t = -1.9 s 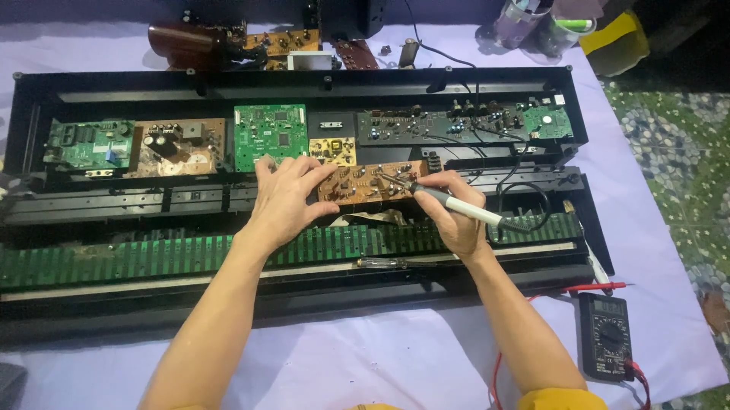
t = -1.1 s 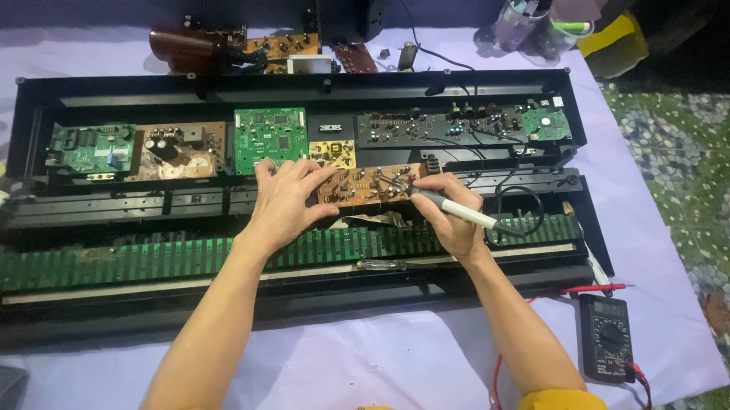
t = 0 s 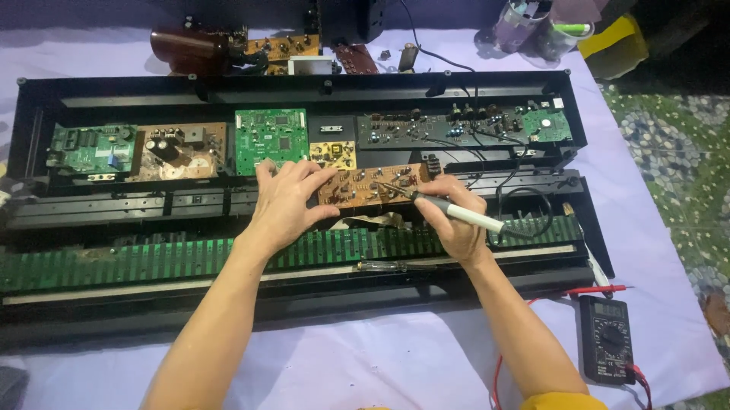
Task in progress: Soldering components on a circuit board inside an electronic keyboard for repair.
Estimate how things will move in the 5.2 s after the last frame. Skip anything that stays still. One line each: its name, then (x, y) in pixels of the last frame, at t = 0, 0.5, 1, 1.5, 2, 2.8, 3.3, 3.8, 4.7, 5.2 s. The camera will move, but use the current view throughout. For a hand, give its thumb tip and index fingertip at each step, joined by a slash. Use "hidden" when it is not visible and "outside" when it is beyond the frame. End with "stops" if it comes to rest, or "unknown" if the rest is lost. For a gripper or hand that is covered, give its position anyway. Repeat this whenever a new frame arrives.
white and grey soldering iron: (455, 211) (454, 208) (450, 214) (433, 216) (435, 215) (452, 204) (449, 202) (446, 204) (492, 186) (474, 208)
right hand: (414, 199)/(416, 192) (412, 197)/(417, 190) (409, 202)/(415, 192) (391, 212)/(398, 196) (391, 210)/(397, 194) (412, 201)/(412, 190) (412, 200)/(411, 188) (407, 202)/(409, 188) (457, 172)/(454, 172) (441, 187)/(440, 185)

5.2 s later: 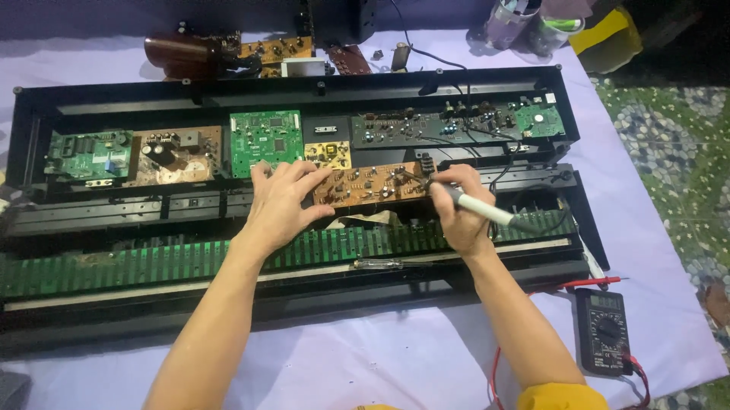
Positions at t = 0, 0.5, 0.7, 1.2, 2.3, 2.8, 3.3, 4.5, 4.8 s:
white and grey soldering iron: (468, 203) (456, 210) (452, 214) (459, 209) (454, 212) (501, 186) stops
right hand: (435, 183)/(434, 181) (423, 187)/(425, 185) (420, 191)/(422, 188) (426, 185)/(428, 186) (419, 188)/(420, 184) (475, 165)/(466, 172) (461, 163)/(459, 172) (470, 162)/(464, 172) (471, 163)/(464, 172)

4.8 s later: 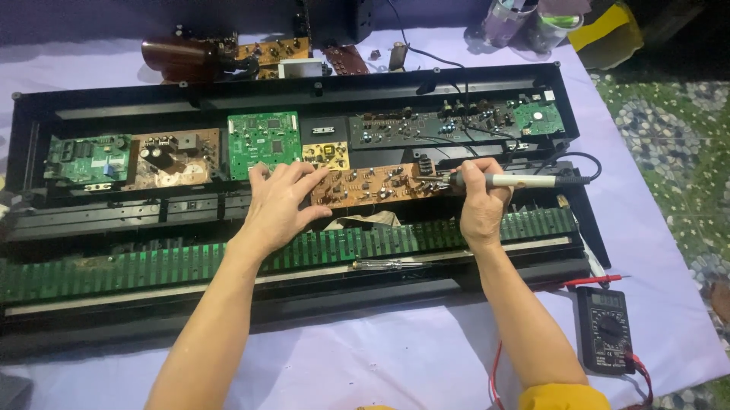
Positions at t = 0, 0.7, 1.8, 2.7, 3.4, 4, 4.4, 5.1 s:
right hand: (468, 162)/(462, 171) (465, 161)/(458, 171) (465, 164)/(460, 172) (465, 162)/(460, 172) (464, 163)/(460, 173) (454, 166)/(453, 175) stops

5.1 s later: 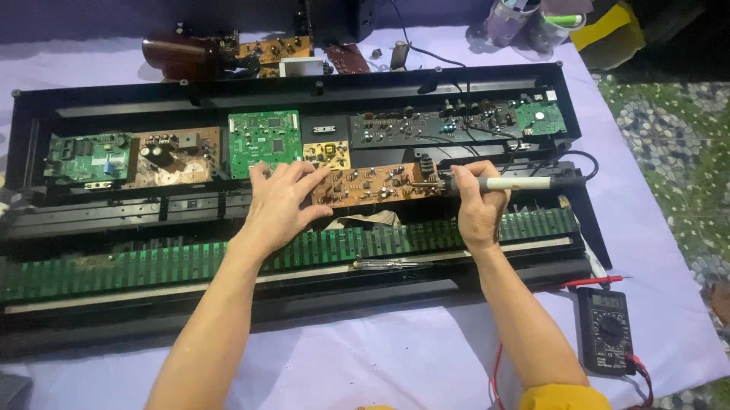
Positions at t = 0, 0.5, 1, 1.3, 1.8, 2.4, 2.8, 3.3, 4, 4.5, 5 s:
white and grey soldering iron: (493, 183) (475, 203) (467, 209) (470, 208) (468, 206) (439, 234) (462, 213) (453, 217) (472, 208) (474, 199) (478, 191)
right hand: (458, 166)/(454, 174) (436, 182)/(436, 190) (430, 186)/(431, 193) (433, 185)/(434, 194) (434, 184)/(433, 195) (404, 207)/(410, 208) (425, 192)/(426, 193) (415, 195)/(416, 197) (436, 184)/(434, 191) (437, 179)/(436, 184) (440, 175)/(443, 180)

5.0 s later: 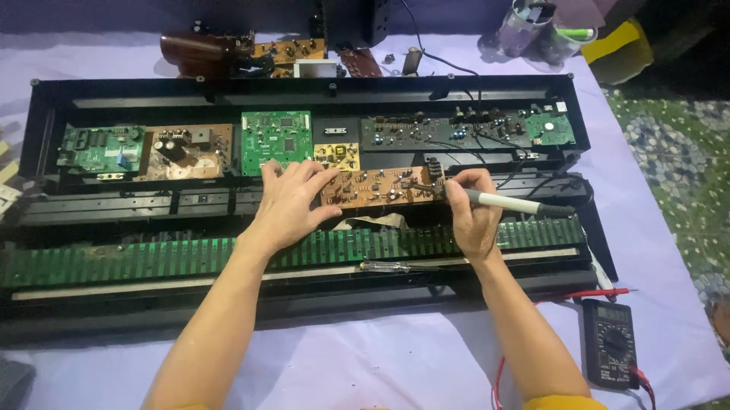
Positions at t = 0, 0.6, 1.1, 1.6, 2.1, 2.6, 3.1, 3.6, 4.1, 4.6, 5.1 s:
white and grey soldering iron: (487, 198) (487, 203) (487, 205) (485, 202) (489, 200) (491, 194) (490, 200) (520, 172) (462, 128) (453, 134) (465, 132)
right hand: (450, 180)/(452, 186) (449, 182)/(453, 187) (448, 185)/(452, 190) (450, 182)/(452, 190) (450, 180)/(451, 184) (449, 182)/(455, 182) (450, 182)/(457, 181) (488, 153)/(489, 164) (425, 133)/(430, 131) (418, 136)/(423, 143) (440, 125)/(441, 137)

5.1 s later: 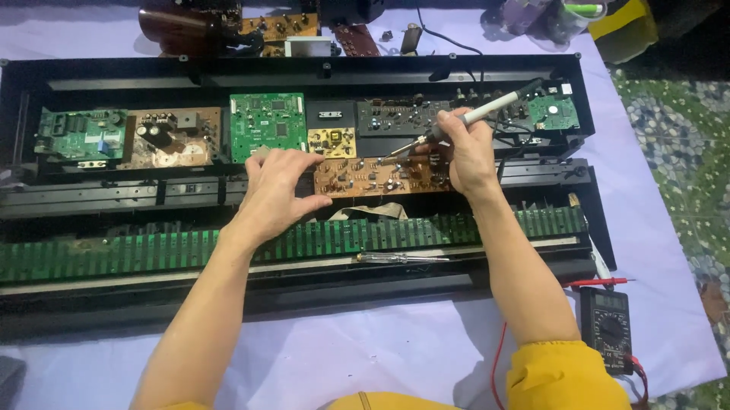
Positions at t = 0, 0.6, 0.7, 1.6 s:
right hand: (441, 109)/(443, 122) (432, 119)/(438, 125) stops

